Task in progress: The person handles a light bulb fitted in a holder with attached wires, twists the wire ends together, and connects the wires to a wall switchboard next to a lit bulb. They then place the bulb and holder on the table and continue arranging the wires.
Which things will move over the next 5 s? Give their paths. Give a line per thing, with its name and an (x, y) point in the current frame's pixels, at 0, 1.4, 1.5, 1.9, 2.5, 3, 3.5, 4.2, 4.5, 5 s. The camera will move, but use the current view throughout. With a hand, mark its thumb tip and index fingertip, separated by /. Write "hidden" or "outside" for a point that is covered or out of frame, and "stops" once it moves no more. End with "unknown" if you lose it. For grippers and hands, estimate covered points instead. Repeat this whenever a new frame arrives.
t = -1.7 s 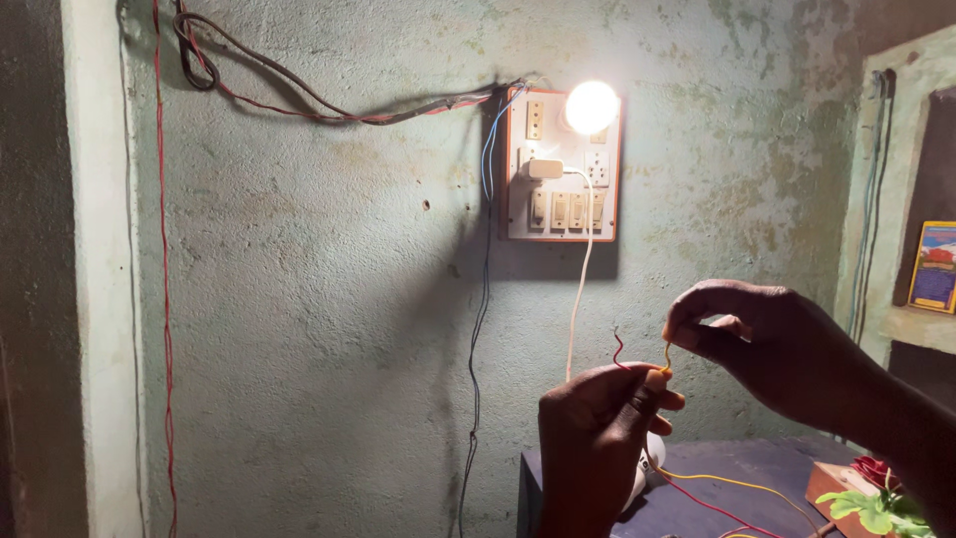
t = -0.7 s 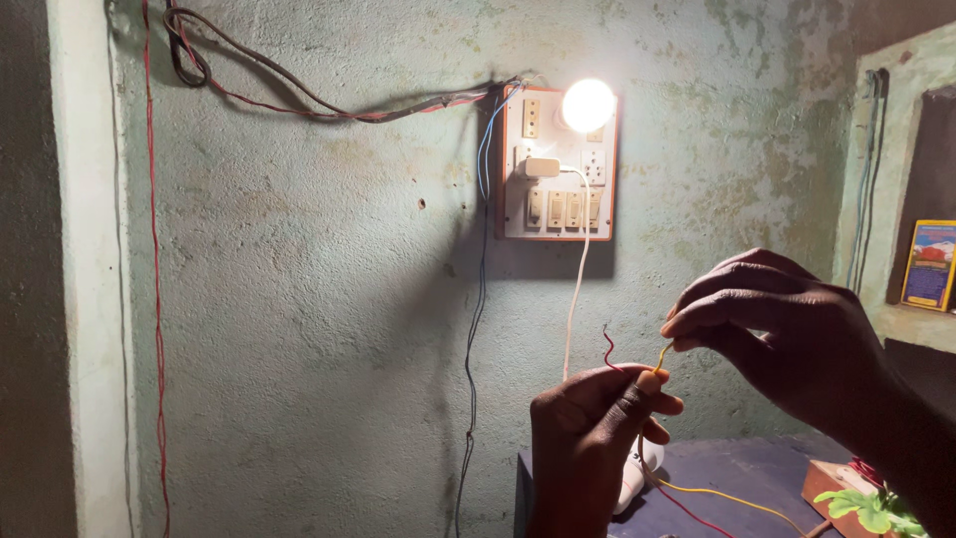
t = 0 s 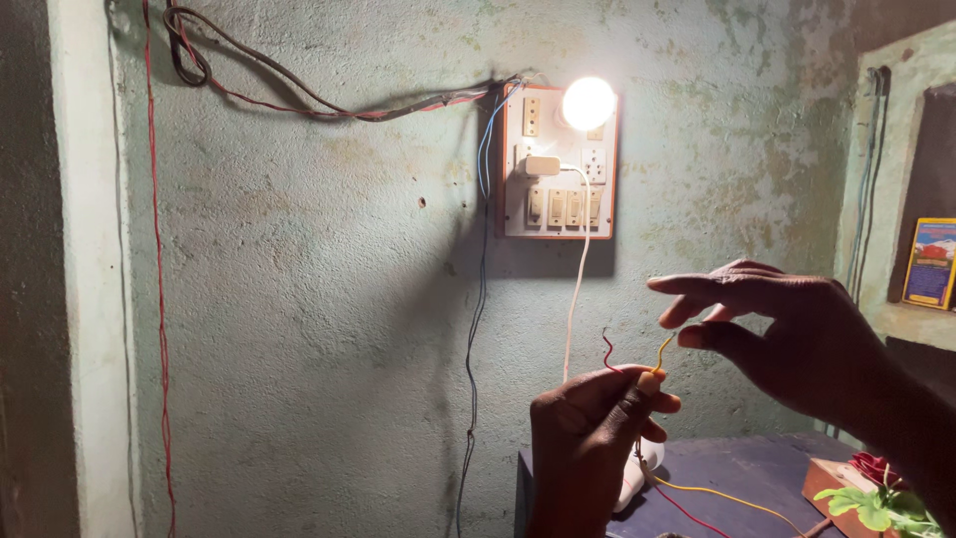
red and yellow wire pair: (642, 374) (679, 376) (678, 370) (681, 352) (664, 360) (657, 394) (663, 416) stops
left hand: (651, 385)/(660, 374) (672, 391)/(687, 379) (674, 381)/(687, 372) (676, 359)/(679, 340) (658, 347)/(663, 348) (651, 385)/(655, 389) (656, 406)/(659, 410) stops
right hand: (680, 338)/(656, 293) (675, 338)/(676, 318) (673, 342)/(678, 325) (681, 326)/(692, 317) (677, 349)/(681, 350) (666, 380)/(666, 393) (666, 402)/(671, 415) (661, 397)/(663, 407) (666, 399)/(671, 412) (668, 411)/(662, 402)

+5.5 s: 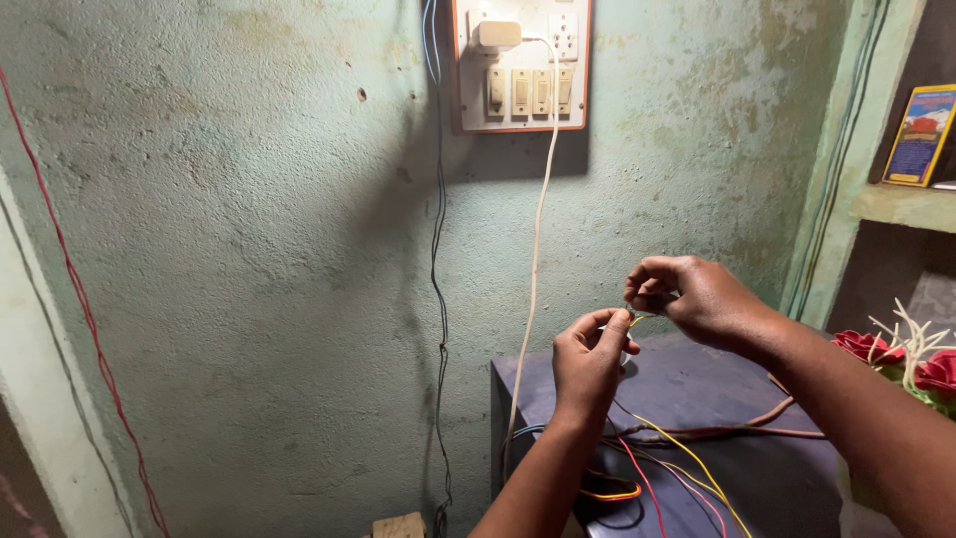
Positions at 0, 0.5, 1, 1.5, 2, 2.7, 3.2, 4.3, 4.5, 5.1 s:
right hand: (637, 306)/(631, 293) (632, 307)/(629, 297) (631, 308)/(629, 301) (654, 314)/(644, 305) (637, 293)/(646, 287) (635, 306)/(650, 319) (637, 305)/(647, 325) (636, 295)/(634, 297) stops

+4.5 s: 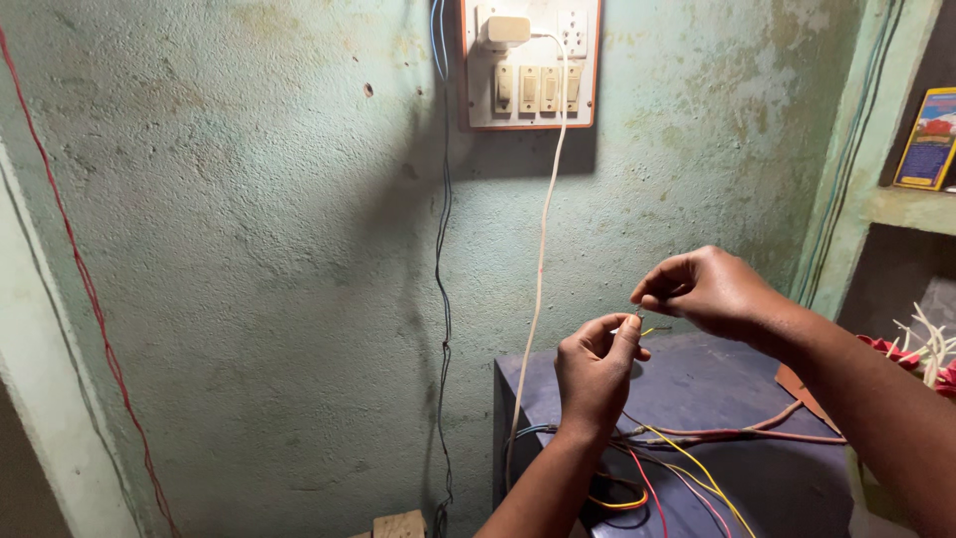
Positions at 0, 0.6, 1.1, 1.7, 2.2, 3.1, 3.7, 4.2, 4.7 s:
red and yellow wire pair: (641, 330) (637, 327) (624, 320) (624, 319) (632, 316) (624, 311) stops
left hand: (636, 321)/(637, 319) (632, 319)/(634, 318) (615, 310)/(620, 312) (617, 308)/(623, 309) (628, 314)/(627, 312) stops
right hand: (645, 305)/(638, 298) (636, 307)/(640, 299) (660, 300)/(646, 291) (635, 303)/(647, 297) (646, 294)/(642, 269) (636, 287)/(641, 287) (634, 292)/(637, 289) (635, 291)/(637, 287) (637, 295)/(642, 298)

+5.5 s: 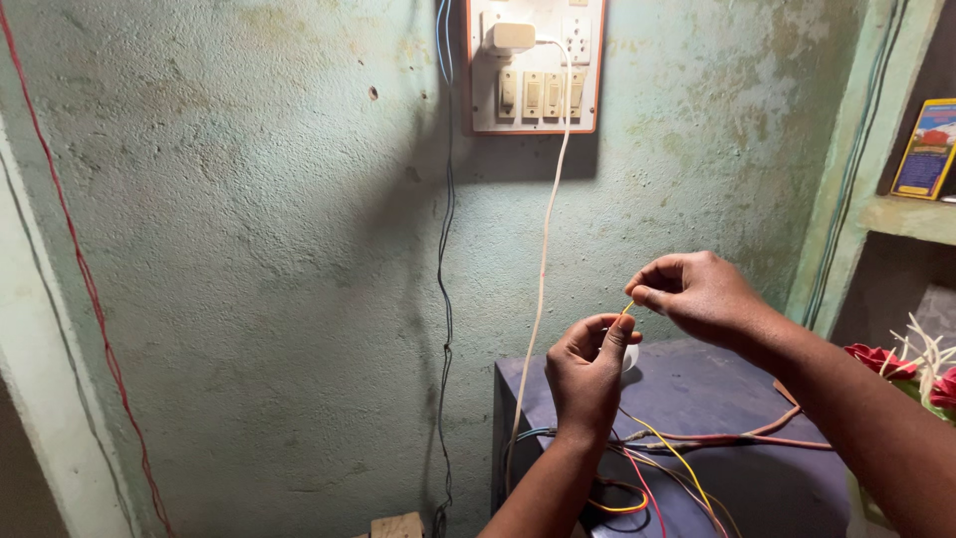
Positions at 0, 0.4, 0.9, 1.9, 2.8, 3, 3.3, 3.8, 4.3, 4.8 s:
red and yellow wire pair: (623, 314) (622, 314) (619, 314) (620, 312) (623, 312) (624, 313) (624, 314) (623, 314) (615, 298) (602, 273)
left hand: (629, 321)/(627, 320) (626, 321)/(625, 318) (621, 317)/(624, 318) (622, 317)/(625, 319) (625, 320)/(626, 319) (625, 320)/(625, 321) (625, 321)/(626, 322) (625, 321)/(626, 320) (610, 301)/(620, 300) (600, 242)/(601, 242)
right hand: (638, 296)/(637, 291) (637, 295)/(631, 289) (639, 302)/(637, 295) (638, 303)/(643, 298) (640, 298)/(635, 301) (644, 298)/(644, 304) (641, 301)/(642, 307) (644, 299)/(642, 301) (647, 276)/(645, 275) (610, 295)/(607, 289)

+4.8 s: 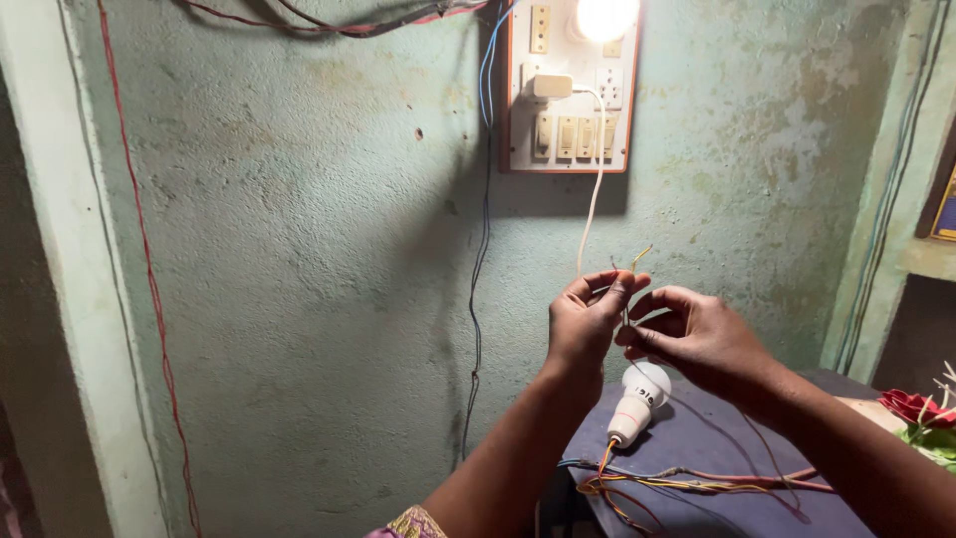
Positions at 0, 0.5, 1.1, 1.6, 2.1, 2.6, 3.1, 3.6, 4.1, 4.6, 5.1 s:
white light bulb in holder: (638, 400) (638, 400) (638, 400) (638, 400) (638, 400) (638, 400) (638, 400) (638, 400) (638, 400) (587, 406) (596, 384)
red and yellow wire pair: (626, 306) (633, 298) (672, 280) (654, 259) (658, 229) (650, 223) (655, 200) (636, 163) (646, 149) (705, 259) (761, 288)
left hand: (624, 278)/(625, 278) (626, 261)/(629, 267) (649, 288)/(631, 256) (648, 238)/(658, 246) (649, 222)/(665, 228) (635, 218)/(650, 225) (544, 269)/(555, 268) (555, 333)/(558, 331) (573, 351)/(576, 341) (553, 388)/(585, 368) (568, 386)/(563, 359)
right hand: (633, 328)/(631, 322) (647, 317)/(639, 320) (681, 285)/(673, 285) (663, 278)/(658, 271) (666, 254)/(660, 242) (653, 232)/(649, 223) (658, 212)/(660, 203) (637, 173)/(642, 169) (647, 151)/(650, 149) (670, 149)/(674, 151) (704, 117)/(709, 117)

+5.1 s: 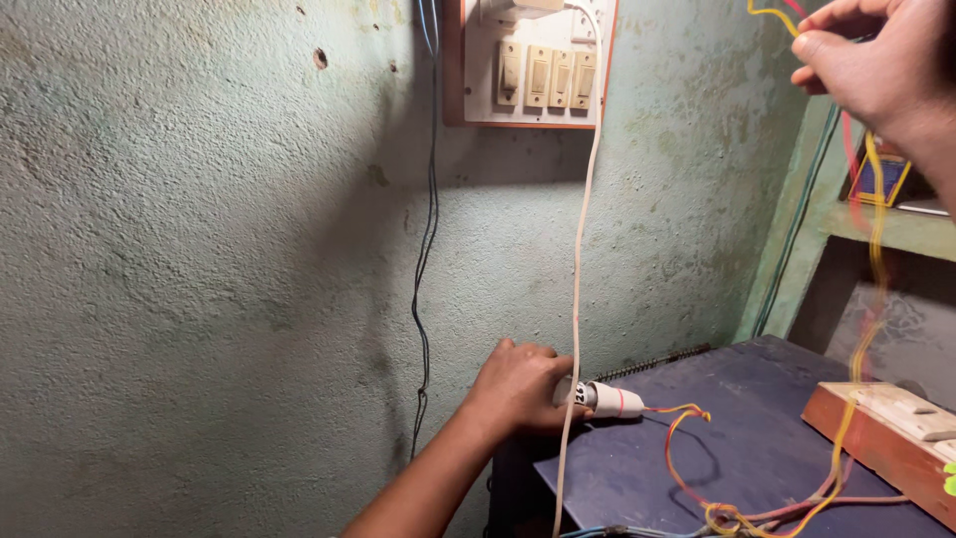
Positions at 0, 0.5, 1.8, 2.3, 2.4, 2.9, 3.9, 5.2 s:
red and yellow wire pair: (869, 284) (902, 296) (688, 116) (667, 115) (662, 110) (663, 65) (627, 11) outside
left hand: (582, 421)/(564, 379) (595, 432)/(583, 360) (557, 308)/(552, 291) (545, 237)/(538, 215) (540, 222)/(533, 206) (530, 164)/(541, 113) (539, 155)/(549, 106) (528, 155)/(536, 129)
right hand: (803, 30)/(806, 31) outside (693, 125)/(694, 121) (676, 123)/(676, 111) (674, 118)/(676, 105) (677, 74)/(679, 62) (638, 22)/(642, 17) (643, 22)/(642, 8)

